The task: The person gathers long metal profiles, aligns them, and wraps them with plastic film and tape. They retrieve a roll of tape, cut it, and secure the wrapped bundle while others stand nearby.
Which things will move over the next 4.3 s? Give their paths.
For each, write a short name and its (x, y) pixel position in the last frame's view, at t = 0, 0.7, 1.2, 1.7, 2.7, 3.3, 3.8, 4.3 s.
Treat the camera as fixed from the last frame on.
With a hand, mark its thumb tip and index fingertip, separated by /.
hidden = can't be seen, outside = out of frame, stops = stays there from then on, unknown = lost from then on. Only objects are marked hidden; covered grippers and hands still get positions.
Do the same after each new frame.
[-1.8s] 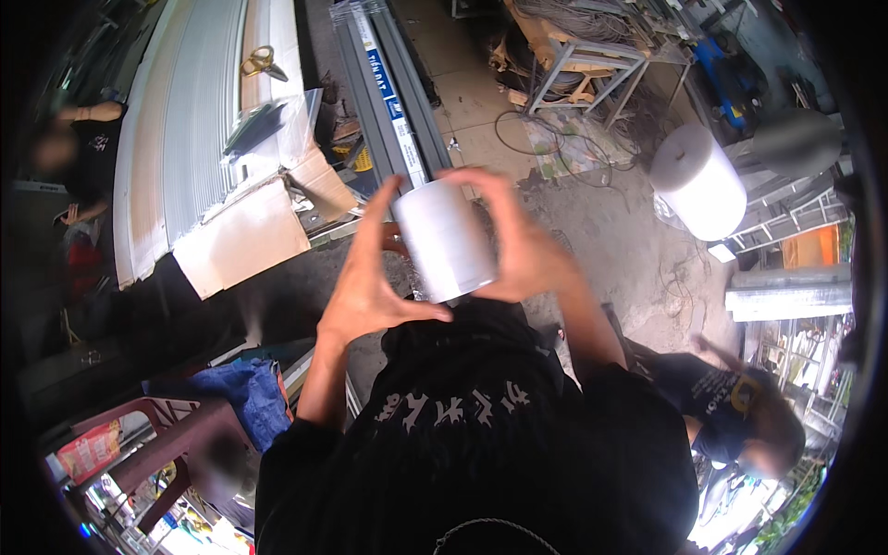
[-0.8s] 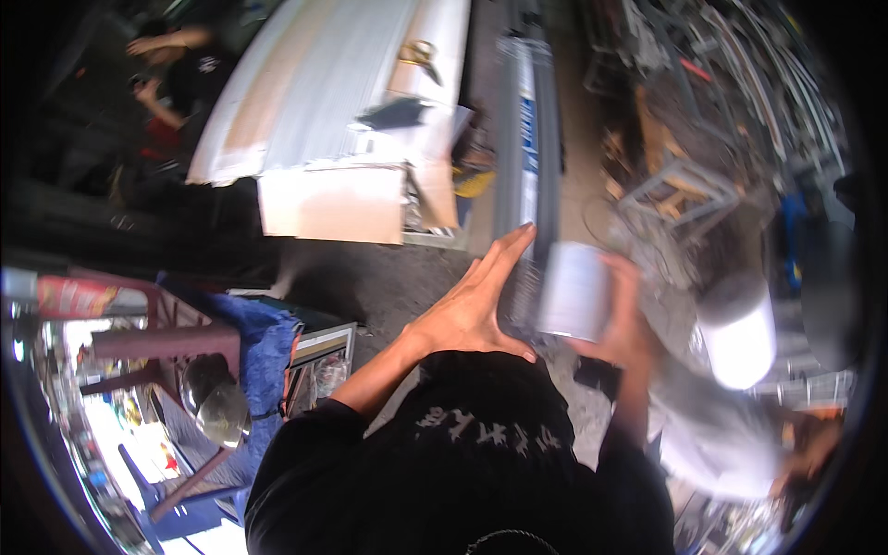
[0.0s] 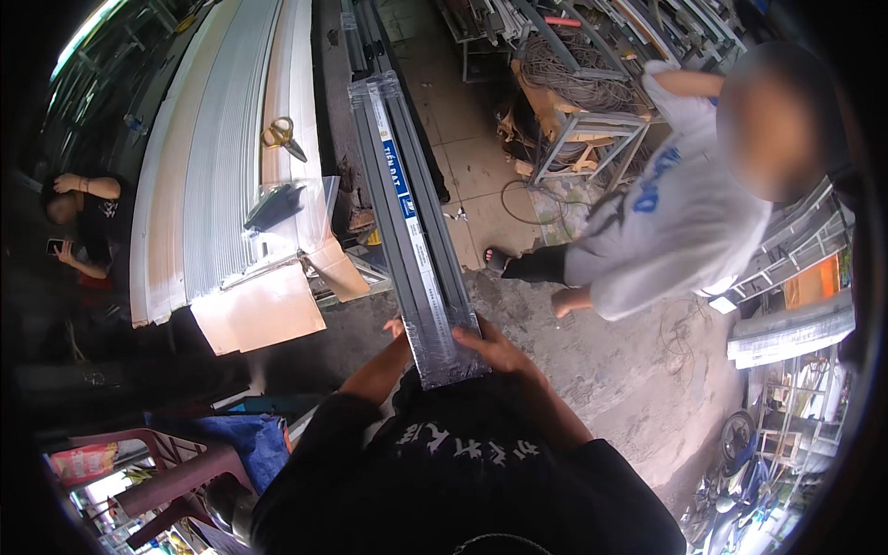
roll of clear stretch film: (374, 367) (380, 378) (399, 443) (417, 449) (429, 490) (422, 454) (440, 482) (482, 520)
bundle of long grey metal profiles: (400, 180) (401, 179) (416, 232) (432, 291) (492, 434) (473, 373) stops
left hand: (429, 344)/(424, 312) (390, 375)/(365, 375) (408, 437)/(385, 442) (425, 449)/(398, 452) (431, 489)/(420, 485) (427, 461)/(402, 443) (459, 502)/(403, 457) outside/(450, 493)
right hand: (454, 334)/(453, 314) (454, 312)/(456, 300) (462, 369)/(464, 347) (495, 419)/(490, 398) (526, 516)/(524, 489) (539, 460)/(526, 470) (478, 498)/(451, 475) (494, 530)/(480, 515)

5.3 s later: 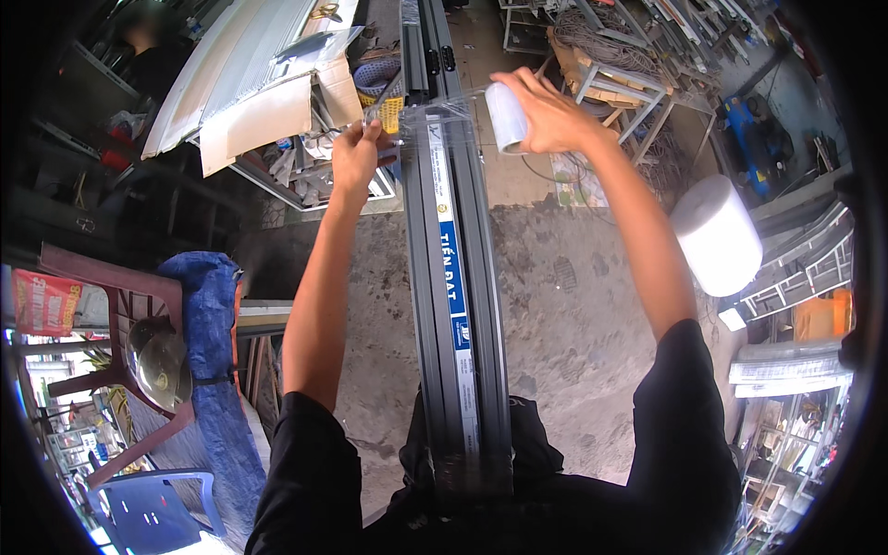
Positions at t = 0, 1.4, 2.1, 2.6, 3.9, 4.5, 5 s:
roll of clear stretch film: (506, 117) (367, 123) (499, 114) hidden hidden (368, 104) (383, 58)
left hand: (376, 121)/(385, 131) (343, 100)/(382, 115) (406, 121)/(436, 131) (420, 119)/(433, 124) (398, 121)/(417, 127) (365, 83)/(375, 96) (372, 83)/(396, 104)
right hand: (523, 149)/(493, 81) (373, 149)/(360, 81) (507, 140)/(479, 82) (454, 144)/(448, 114) (441, 146)/(437, 98) (455, 97)/(467, 81) (400, 78)/(382, 26)

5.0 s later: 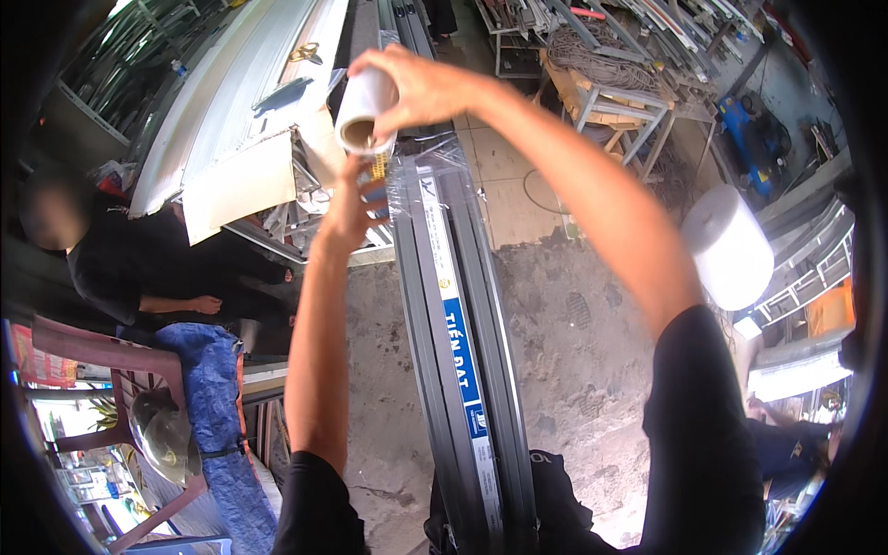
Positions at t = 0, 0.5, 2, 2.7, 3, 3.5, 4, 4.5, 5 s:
roll of clear stretch film: (366, 111) hidden hidden (451, 87) (426, 100) (390, 120) (358, 141) (494, 306) (555, 385)
bundle of long grey metal profiles: (440, 243) (440, 243) (440, 243) (440, 243) (440, 243) (440, 243) (440, 243) (437, 220) (431, 213)
left hand: (357, 142)/(387, 161) (385, 179)/(421, 187) (398, 164)/(423, 173) (408, 168)/(404, 175) (377, 171)/(411, 182) (397, 171)/(423, 178) (337, 114)/(372, 130) (398, 157)/(418, 173) (398, 226)/(431, 240)
right hand: (387, 135)/(361, 71) (473, 211)/(455, 157) (449, 204)/(441, 162) (458, 116)/(418, 47) (465, 218)/(451, 164) (444, 208)/(442, 188) (366, 166)/(349, 98) (475, 182)/(464, 137) (541, 383)/(550, 372)

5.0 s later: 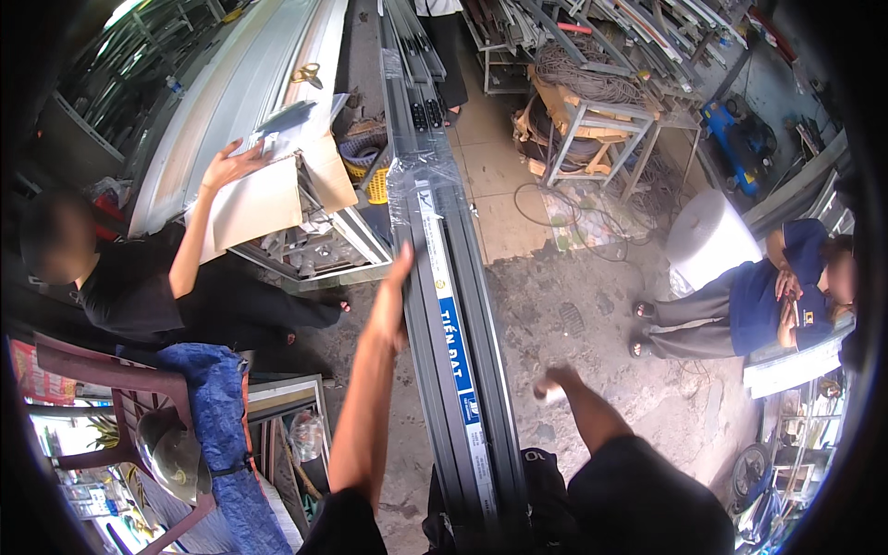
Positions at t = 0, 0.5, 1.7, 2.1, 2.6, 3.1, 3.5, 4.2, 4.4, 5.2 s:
roll of clear stretch film: (552, 393) (594, 497) (568, 392) (553, 430) (589, 386) (574, 418) (560, 442) (546, 468) (549, 469) (551, 461)
bundle of long grey metal profiles: (434, 236) (446, 283) (464, 317) (458, 294) (466, 322) (459, 299) (450, 284) (454, 285) (451, 284) (455, 321)
left hand: (403, 249)/(432, 260) (459, 468)/(458, 452) (539, 473)/(469, 431) (529, 489)/(498, 448) unknown
right hand: (539, 391)/(547, 380) (581, 483)/(585, 483) (592, 410)/(571, 362) (576, 453)/(567, 391) (628, 390)/(587, 359) (618, 422)/(579, 376) (591, 455)/(562, 394) (571, 482)/(553, 420) (572, 484)/(552, 420) (577, 478)/(561, 420)

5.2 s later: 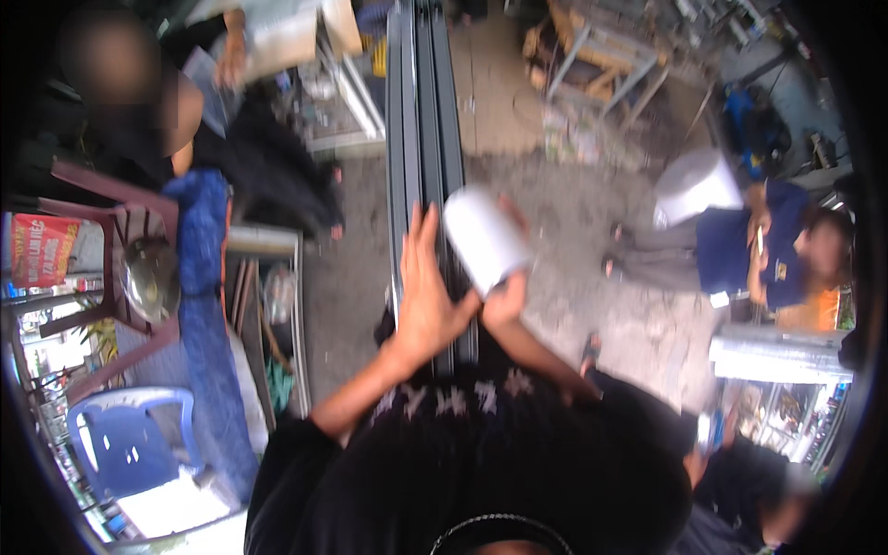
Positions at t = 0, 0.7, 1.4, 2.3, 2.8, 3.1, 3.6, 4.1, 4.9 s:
roll of clear stretch film: (487, 240) (514, 225) (533, 225) (520, 190) (491, 165) (486, 166) (499, 169) (491, 122) (469, 62)
bundle of long grey metal profiles: (423, 125) (423, 157) (421, 109) (422, 100) (423, 103) (423, 103) (426, 100) (424, 68) (415, 27)
left hand: (473, 287)/(427, 212) (414, 284)/(384, 248) (461, 314)/(471, 305) (472, 250)/(436, 188) (478, 267)/(437, 187) (478, 265)/(434, 188) (423, 265)/(397, 240) (421, 211)/(395, 194) (402, 126)/(377, 119)
right hand: (510, 261)/(500, 205) (539, 240)/(527, 190) (559, 239)/(545, 201) (548, 210)/(531, 167) (511, 180)/(507, 140) (508, 183)/(503, 142) (515, 184)/(517, 149) (505, 132)/(507, 107) (476, 65)/(484, 55)

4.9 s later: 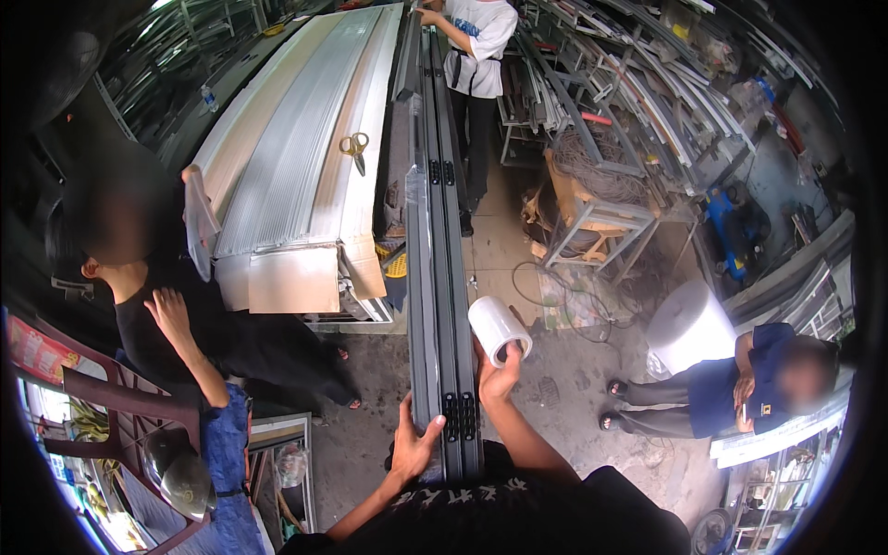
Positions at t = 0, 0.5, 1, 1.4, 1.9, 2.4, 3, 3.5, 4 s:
roll of clear stretch film: (499, 330) (496, 309) (503, 291) (548, 236) (538, 166) (509, 152) (511, 146) (368, 97) (350, 124)
bundle of long grey metal profiles: (437, 257) (435, 242) (416, 202) (416, 202) (416, 202) (416, 202) (416, 202) (416, 202) (435, 192)
left hand: (442, 416)/(411, 390) (443, 390)/(410, 364) (367, 422)/(383, 401) (466, 407)/(450, 396) (554, 175)/(537, 168) (503, 156)/(500, 164) (508, 155)/(506, 159) (470, 211)/(422, 188) (460, 235)/(401, 197)
right hand: (508, 343)/(512, 314) (504, 317)/(506, 295) (531, 286)/(506, 269) (562, 255)/(553, 192) (548, 176)/(534, 132) (524, 164)/(495, 125) (527, 139)/(496, 115) (367, 78)/(360, 90) (336, 109)/(346, 112)

